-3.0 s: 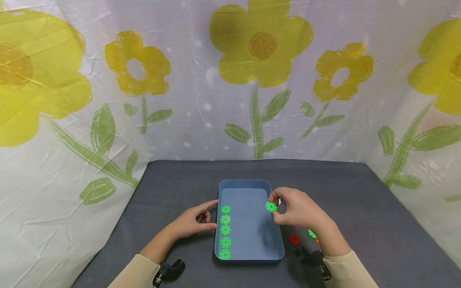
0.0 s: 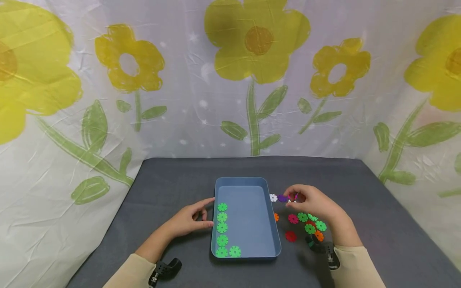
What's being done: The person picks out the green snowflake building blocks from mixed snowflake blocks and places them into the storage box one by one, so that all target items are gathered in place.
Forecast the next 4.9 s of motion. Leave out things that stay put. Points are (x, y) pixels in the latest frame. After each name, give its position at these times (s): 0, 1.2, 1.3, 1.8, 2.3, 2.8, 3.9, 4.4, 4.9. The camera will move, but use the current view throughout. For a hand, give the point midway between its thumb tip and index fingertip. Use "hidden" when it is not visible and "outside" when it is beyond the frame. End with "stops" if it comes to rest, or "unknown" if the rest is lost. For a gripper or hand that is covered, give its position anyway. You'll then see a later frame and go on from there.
green snowflake block: (303, 217) (301, 215) (301, 212) (296, 194) (278, 192) (252, 204) (235, 236) (232, 239) (232, 238)
right hand: (279, 202) (296, 216) (296, 213) (289, 196) (272, 193) (246, 205) (230, 235) (230, 235) (235, 222)

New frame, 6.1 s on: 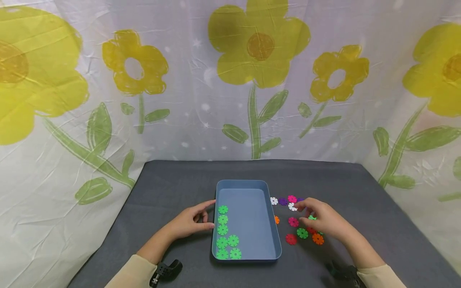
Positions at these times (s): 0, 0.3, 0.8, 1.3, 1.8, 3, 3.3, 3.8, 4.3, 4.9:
green snowflake block: (303, 233) (303, 233) (302, 233) (302, 222) (295, 207) (241, 206) (235, 212) (236, 222) (233, 228) (234, 229)
right hand: (290, 213) (296, 228) (295, 233) (296, 223) (289, 209) (238, 208) (231, 213) (231, 221) (230, 225) (241, 211)

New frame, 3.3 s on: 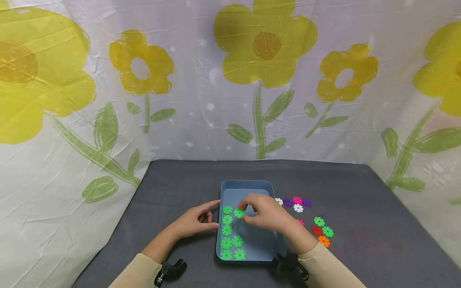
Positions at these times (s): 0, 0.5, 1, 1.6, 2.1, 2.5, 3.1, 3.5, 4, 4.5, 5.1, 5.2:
green snowflake block: (239, 213) (240, 223) (238, 229) stops
green snowflake block: (319, 222) (319, 222) (319, 222) (319, 222) (319, 222) (319, 222) (319, 222) (319, 221) (320, 221) (317, 210) (295, 195) (290, 194)
right hand: (235, 213) (235, 222) (234, 225) (246, 212) (273, 206) (299, 209) (312, 221) (310, 221) (313, 223) (310, 212) (288, 198) (284, 197)

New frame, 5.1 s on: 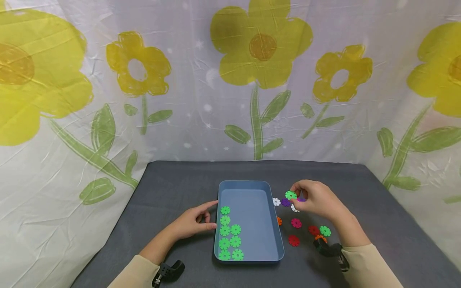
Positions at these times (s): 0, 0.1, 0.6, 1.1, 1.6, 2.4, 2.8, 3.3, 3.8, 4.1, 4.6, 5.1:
green snowflake block: (291, 195) (287, 194) (261, 192) (242, 199) (236, 210) (235, 220) stops
right hand: (285, 198) (281, 197) (257, 194) (237, 200) (230, 210) (232, 215) (237, 205) (257, 199) (289, 204) (304, 214) (317, 231) (318, 231)

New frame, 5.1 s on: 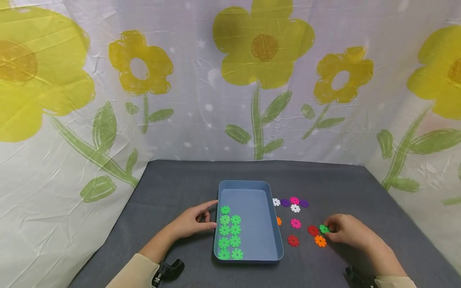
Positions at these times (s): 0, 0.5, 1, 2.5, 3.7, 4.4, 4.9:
green snowflake block: (324, 229) (313, 210) (287, 194) (236, 207) stops
right hand: (317, 231) (306, 212) (282, 197) (231, 206) (258, 192) (264, 186) (264, 187)

